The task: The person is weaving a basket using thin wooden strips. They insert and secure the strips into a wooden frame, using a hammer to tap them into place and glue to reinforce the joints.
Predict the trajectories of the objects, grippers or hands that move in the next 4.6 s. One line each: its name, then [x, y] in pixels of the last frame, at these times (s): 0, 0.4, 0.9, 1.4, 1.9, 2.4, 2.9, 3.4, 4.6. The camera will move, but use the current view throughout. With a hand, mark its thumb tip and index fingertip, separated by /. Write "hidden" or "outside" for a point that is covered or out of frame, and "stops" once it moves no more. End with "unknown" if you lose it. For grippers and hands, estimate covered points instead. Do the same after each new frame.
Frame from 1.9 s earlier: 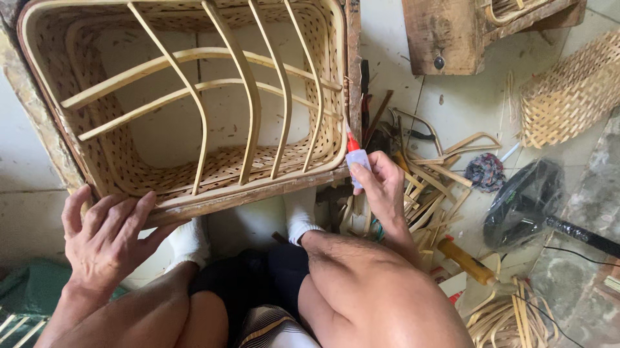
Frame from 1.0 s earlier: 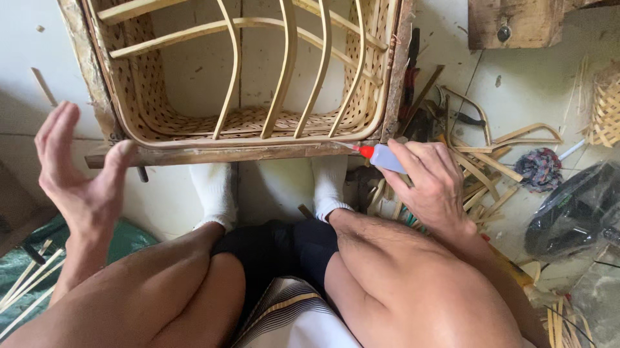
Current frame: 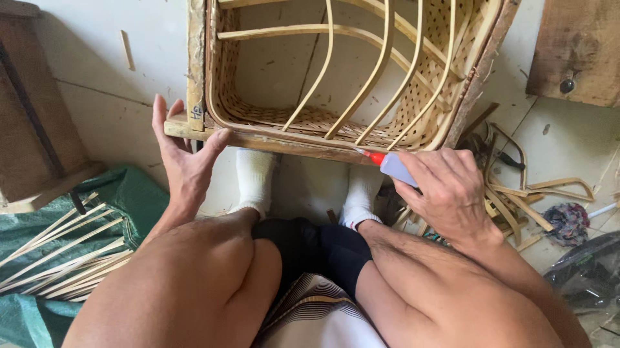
small glue bottle with red nozzle: [396, 167] [372, 160] [363, 157] [335, 148] [314, 140] [315, 111] [226, 16] [220, 6] outside
left hand: [226, 138]/[158, 100] [235, 140]/[165, 95] [241, 136]/[169, 95] [246, 135]/[173, 95] [237, 135]/[184, 92] [228, 128]/[196, 92] [225, 109]/[214, 88] [225, 110]/[215, 89] [224, 115]/[214, 91]
right hand: [398, 180]/[402, 152] [373, 168]/[376, 145] [360, 167]/[363, 143] [339, 155]/[338, 135] [316, 154]/[316, 127] [312, 127]/[310, 92] [237, 3]/outside outside outside

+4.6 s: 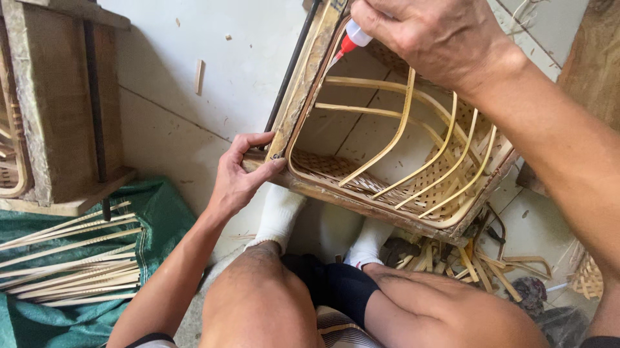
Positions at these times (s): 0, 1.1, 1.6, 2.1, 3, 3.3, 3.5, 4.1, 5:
small glue bottle with red nozzle: [359, 32] hidden hidden hidden [444, 65] [493, 97] [482, 97] [522, 121] [533, 145]
left hand: [279, 163]/[272, 138] [280, 164]/[271, 139] [280, 164]/[271, 139] [279, 165]/[270, 139] [276, 166]/[268, 139] [270, 167]/[264, 141] [267, 167]/[262, 142] [259, 168]/[253, 141] [245, 168]/[241, 139]

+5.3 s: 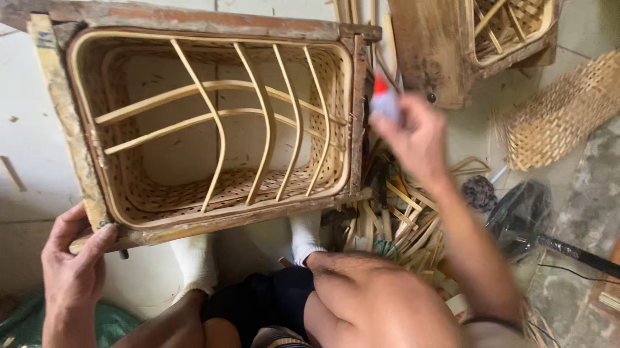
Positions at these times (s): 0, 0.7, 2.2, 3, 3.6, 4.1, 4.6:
small glue bottle with red nozzle: [385, 104] [362, 165] [352, 201] [316, 199] [275, 200] [239, 202] [356, 108]
left hand: [108, 230]/[93, 204] [103, 232]/[90, 205] [131, 235]/[79, 208] [143, 223]/[92, 200] [153, 216]/[100, 196] [159, 215]/[107, 194] [72, 211]/[77, 192]
right hand: [376, 114]/[381, 105] [363, 167]/[358, 169] [354, 212]/[354, 188] [317, 207]/[312, 185] [277, 211]/[267, 189] [249, 211]/[234, 189] [353, 128]/[358, 109]

